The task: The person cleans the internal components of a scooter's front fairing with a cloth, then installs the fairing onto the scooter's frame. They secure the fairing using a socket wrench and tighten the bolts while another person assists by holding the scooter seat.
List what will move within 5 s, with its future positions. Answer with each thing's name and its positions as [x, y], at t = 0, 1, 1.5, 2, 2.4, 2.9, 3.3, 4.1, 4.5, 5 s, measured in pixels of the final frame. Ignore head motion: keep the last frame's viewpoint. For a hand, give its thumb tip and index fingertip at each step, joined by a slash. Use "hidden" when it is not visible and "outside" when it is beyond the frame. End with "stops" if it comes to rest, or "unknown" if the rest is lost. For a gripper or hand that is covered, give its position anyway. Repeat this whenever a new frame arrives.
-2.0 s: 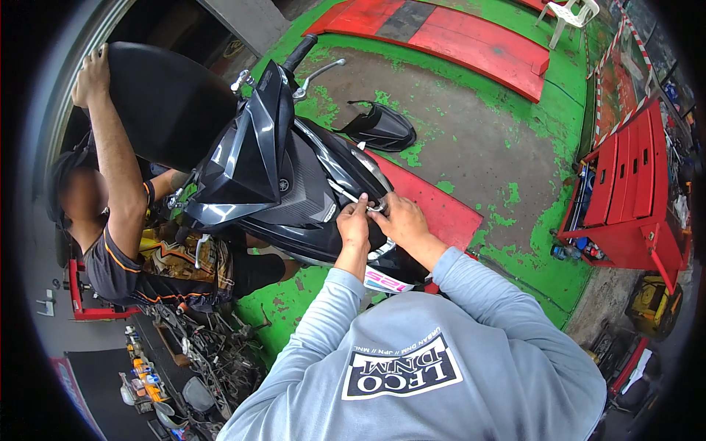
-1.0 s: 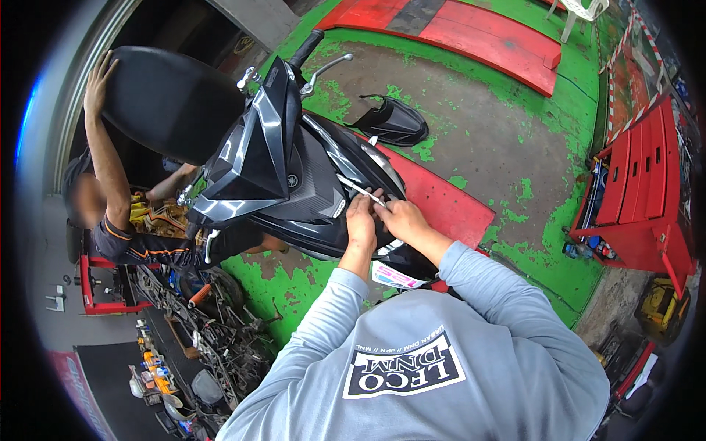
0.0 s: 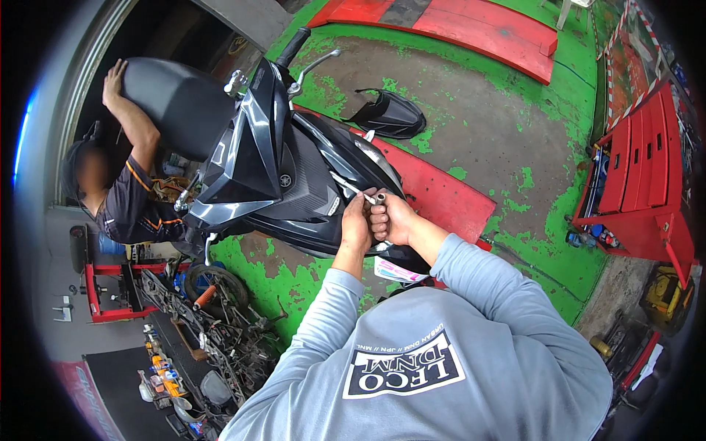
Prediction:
left hand: [359, 195]/[376, 193] [364, 187]/[368, 199] [357, 191]/[367, 196] [361, 195]/[370, 193] [360, 192]/[370, 192] [350, 201]/[364, 201] [333, 202]/[345, 202] [333, 200]/[346, 200] stops
right hand: [375, 195]/[381, 210] [375, 209]/[387, 188] [376, 203]/[381, 198] [387, 183]/[376, 192] [384, 185]/[380, 187] [371, 197]/[378, 193] [362, 195]/[372, 188] [358, 182]/[364, 188] [356, 190]/[365, 187] [351, 183]/[364, 188]

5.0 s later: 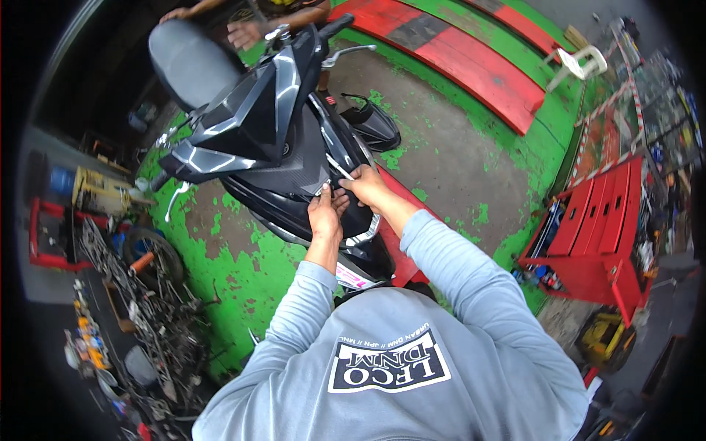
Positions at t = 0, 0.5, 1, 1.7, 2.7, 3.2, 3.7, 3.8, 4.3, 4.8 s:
L-shaped metal socket wrench: [344, 173] [351, 168] [323, 205] [327, 209] [327, 196] [333, 191] [338, 190] [334, 190] [371, 213] [444, 276]
left hand: [324, 184]/[333, 189] [335, 181]/[343, 185] [329, 208]/[337, 211] [303, 229]/[307, 231] [257, 188]/[246, 187] [279, 218]/[274, 216] [268, 210]/[266, 208] [269, 209]/[267, 209] [320, 256]/[310, 250] [278, 225]/[270, 221]
right hand: [340, 174]/[351, 182] [355, 174]/[356, 184] [330, 218]/[331, 217] [325, 205]/[324, 211] [328, 206]/[338, 208] [336, 204]/[343, 204] [341, 203]/[346, 204] [338, 202]/[344, 208] [368, 226]/[377, 224] [443, 286]/[447, 280]

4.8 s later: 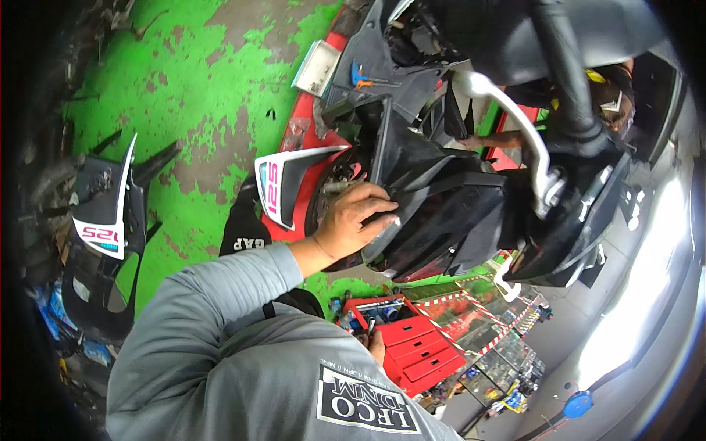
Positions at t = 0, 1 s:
L-shaped metal socket wrench: [371, 330] [410, 286]
left hand: [390, 221]/[393, 206] [442, 189]/[412, 129]
right hand: [365, 335]/[369, 333] [409, 283]/[402, 286]

